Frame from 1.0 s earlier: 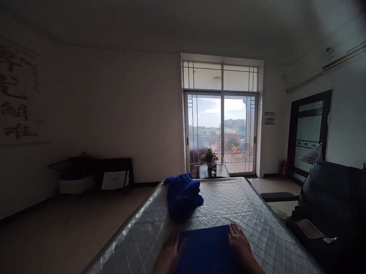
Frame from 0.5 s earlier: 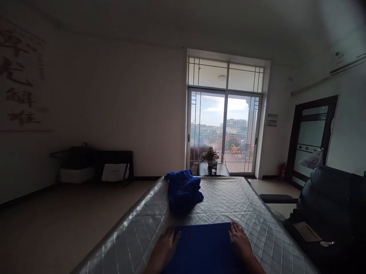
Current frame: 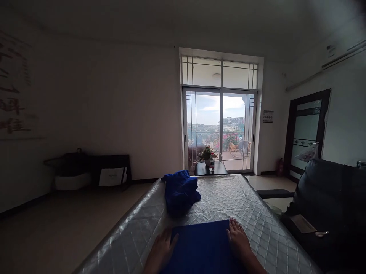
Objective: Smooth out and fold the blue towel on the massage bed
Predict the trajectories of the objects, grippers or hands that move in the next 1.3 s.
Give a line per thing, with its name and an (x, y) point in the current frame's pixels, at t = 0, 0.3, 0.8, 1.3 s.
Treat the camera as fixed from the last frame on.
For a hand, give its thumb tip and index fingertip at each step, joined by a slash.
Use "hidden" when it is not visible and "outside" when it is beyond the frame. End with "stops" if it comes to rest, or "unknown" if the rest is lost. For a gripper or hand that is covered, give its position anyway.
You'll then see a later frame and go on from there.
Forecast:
left hand: (175, 238)/(175, 229) (183, 235)/(179, 226) unknown

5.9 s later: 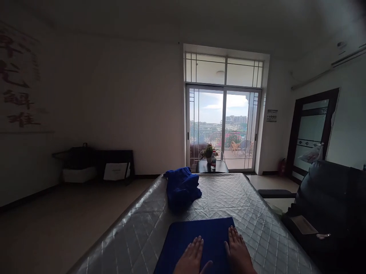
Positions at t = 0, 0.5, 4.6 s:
right hand: (227, 243)/(228, 230) (227, 244)/(228, 230) (229, 218)/(229, 218)

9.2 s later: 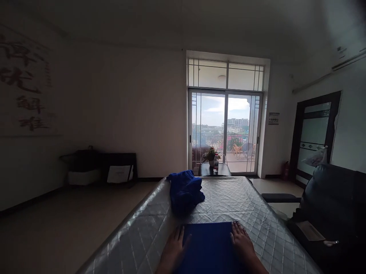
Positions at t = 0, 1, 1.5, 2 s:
right hand: (232, 235)/(231, 224) (232, 244)/(232, 230) stops

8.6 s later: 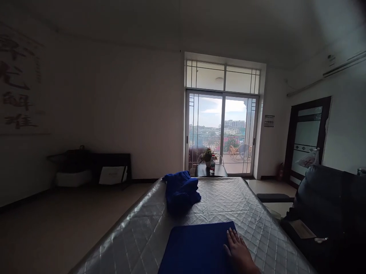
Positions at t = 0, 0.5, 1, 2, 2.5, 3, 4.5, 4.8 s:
right hand: (226, 246)/(223, 234) (231, 249)/(225, 234) (228, 247)/(227, 233) (226, 233)/(225, 223) (228, 235)/(228, 223) (227, 234)/(228, 223) (227, 241)/(228, 229) (229, 243)/(228, 230)

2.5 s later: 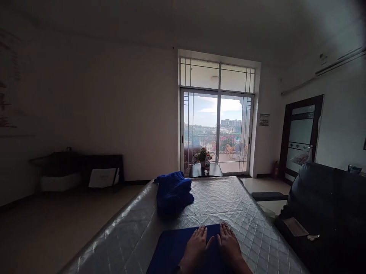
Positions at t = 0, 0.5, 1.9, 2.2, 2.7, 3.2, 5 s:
flat blue towel: (193, 250) (192, 252) (195, 253) (192, 254) (192, 255) (191, 255) (192, 261)
right hand: (219, 238)/(220, 225) (219, 237)/(220, 225) (219, 244)/(220, 231) (220, 247)/(220, 232) (219, 246)/(220, 232) (219, 246)/(219, 232) (222, 258)/(220, 241)

